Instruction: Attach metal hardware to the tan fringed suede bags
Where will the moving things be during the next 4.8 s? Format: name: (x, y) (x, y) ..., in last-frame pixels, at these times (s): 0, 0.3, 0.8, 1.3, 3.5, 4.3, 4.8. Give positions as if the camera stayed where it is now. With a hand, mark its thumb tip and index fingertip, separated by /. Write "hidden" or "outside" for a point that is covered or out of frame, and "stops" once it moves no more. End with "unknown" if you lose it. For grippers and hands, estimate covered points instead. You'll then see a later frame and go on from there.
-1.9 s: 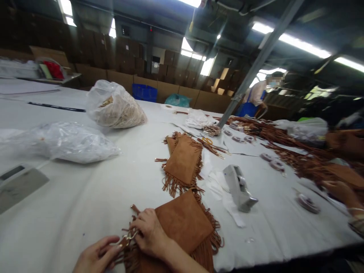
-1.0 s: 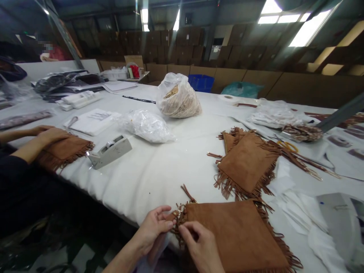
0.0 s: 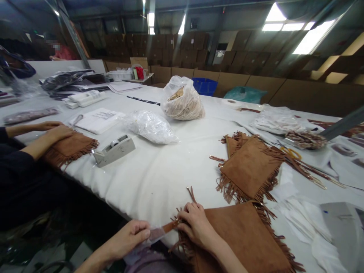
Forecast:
tan fringed suede bag: (233, 239) (232, 239) (237, 237) (238, 237) (244, 248) stops
clear plastic strap sleeve: (148, 240) (150, 244) (164, 245) (166, 238) (177, 235) (156, 227) (176, 245)
left hand: (152, 231)/(148, 241) (152, 240)/(150, 246) (169, 235)/(164, 243) (166, 240)/(166, 243) (180, 233)/(177, 238) (174, 234)/(178, 238) (185, 238)/(183, 244)
right hand: (179, 223)/(178, 221) (182, 223)/(181, 227) (180, 230)/(181, 239) (184, 225)/(179, 225) (191, 237)/(187, 234) (189, 240)/(191, 239) (190, 235)/(191, 241)

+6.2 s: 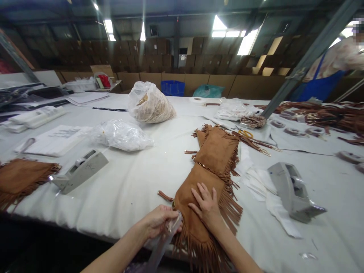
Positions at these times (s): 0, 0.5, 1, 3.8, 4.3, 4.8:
tan fringed suede bag: (199, 206) (200, 209) (199, 214) hidden hidden (194, 211)
clear plastic strap sleeve: (162, 244) (167, 262) (162, 257) hidden hidden (160, 241)
piece of clear tape: hidden hidden hidden (337, 233) (303, 252) (163, 245)
left hand: (181, 213)/(181, 220) (182, 218)/(179, 223) (175, 219)/(173, 225) unknown
right hand: (194, 202)/(194, 192) (179, 225)/(174, 233) (175, 223)/(171, 230) (337, 230)/(328, 237) (309, 258)/(307, 271) (164, 244)/(163, 251)

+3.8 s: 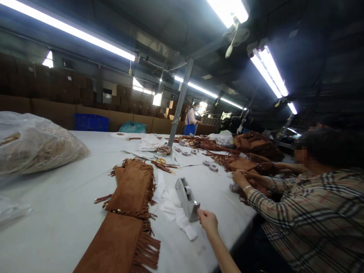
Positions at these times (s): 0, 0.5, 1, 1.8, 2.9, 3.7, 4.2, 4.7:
piece of clear tape: (197, 210) (186, 241) outside outside hidden hidden hidden hidden
right hand: (197, 208)/(195, 216) (189, 242)/(190, 257) outside outside outside outside outside outside

